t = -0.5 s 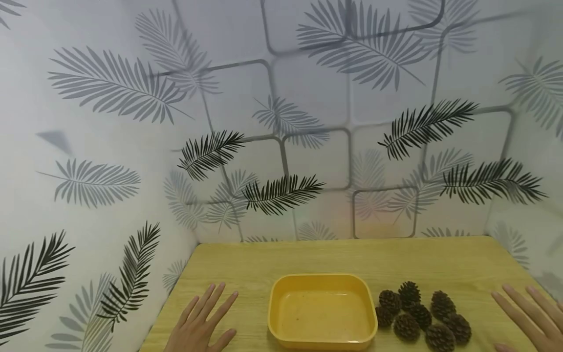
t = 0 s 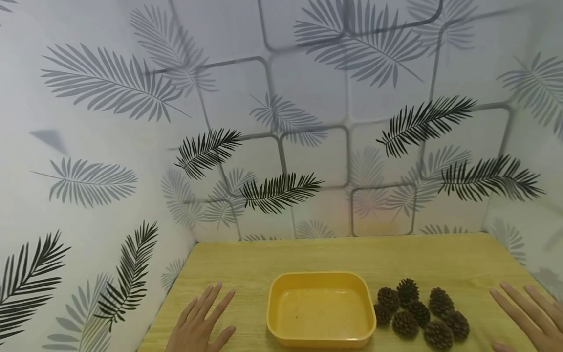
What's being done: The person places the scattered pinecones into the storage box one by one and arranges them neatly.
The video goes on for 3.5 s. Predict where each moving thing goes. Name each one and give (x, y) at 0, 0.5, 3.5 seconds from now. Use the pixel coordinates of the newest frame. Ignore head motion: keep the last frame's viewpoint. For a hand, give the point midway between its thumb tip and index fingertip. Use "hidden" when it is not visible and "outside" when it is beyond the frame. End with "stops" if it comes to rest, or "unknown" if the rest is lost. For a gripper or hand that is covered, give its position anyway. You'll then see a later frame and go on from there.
left hand: (241, 298) (241, 294) (276, 299)
right hand: (477, 306) (476, 300) (465, 300)

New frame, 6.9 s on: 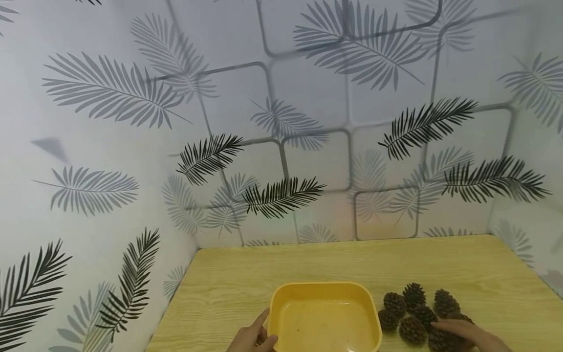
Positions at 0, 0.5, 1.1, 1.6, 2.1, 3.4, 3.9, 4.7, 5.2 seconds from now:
brown pinecone: (442, 341) (442, 341) (442, 341) (436, 341) (427, 331) (394, 307) (364, 302) (322, 299) (304, 298)

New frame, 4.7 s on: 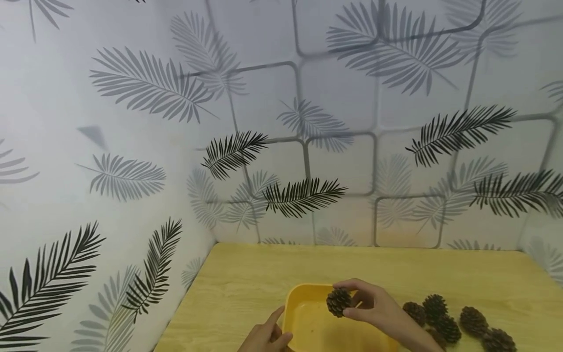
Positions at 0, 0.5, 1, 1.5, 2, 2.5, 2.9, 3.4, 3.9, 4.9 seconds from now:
brown pinecone: (340, 302) (321, 300) (313, 299) (310, 302) (307, 303) (309, 307) (309, 308) (307, 308) (304, 314) (304, 314)
right hand: (336, 286) (318, 284) (309, 284) (305, 290) (302, 292) (304, 296) (303, 297) (303, 296) (308, 291) (319, 282)

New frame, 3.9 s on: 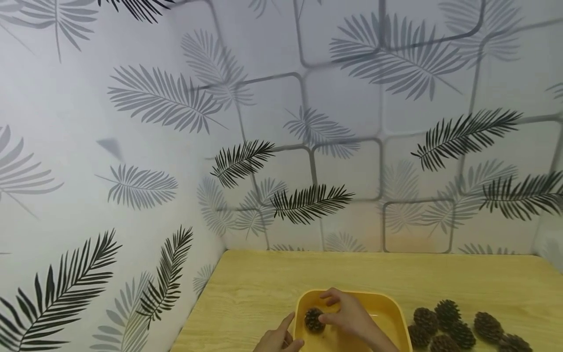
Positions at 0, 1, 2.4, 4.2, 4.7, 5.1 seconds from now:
right hand: (318, 297) (328, 287) (387, 285) (446, 319) (439, 320) (434, 322)

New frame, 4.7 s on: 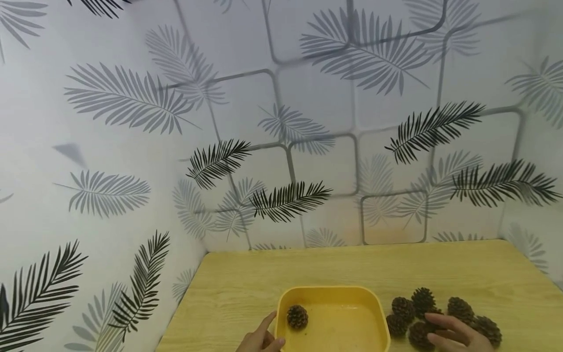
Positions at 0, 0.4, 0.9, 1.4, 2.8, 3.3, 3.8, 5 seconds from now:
brown pinecone: (421, 335) (421, 335) (421, 335) (422, 334) (427, 322) (423, 315) (420, 313) (398, 312)
right hand: (415, 308) (410, 310) (406, 311) (403, 315) (412, 300) (409, 294) (408, 293) (389, 291)

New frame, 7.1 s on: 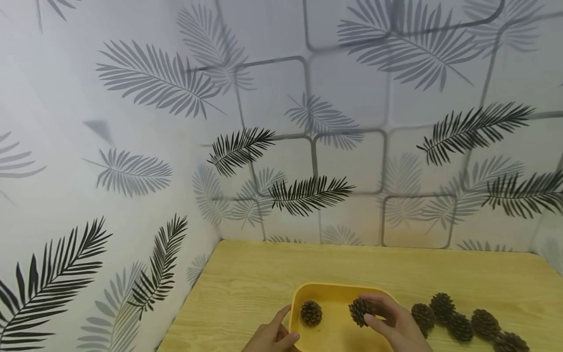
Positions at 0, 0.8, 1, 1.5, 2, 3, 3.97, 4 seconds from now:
brown pinecone: (362, 312) (343, 317) (336, 319) (329, 327) (324, 330) (316, 334) (311, 334) (311, 334)
right hand: (356, 292) (336, 298) (329, 301) (323, 308) (318, 312) (311, 319) (316, 316) (316, 315)

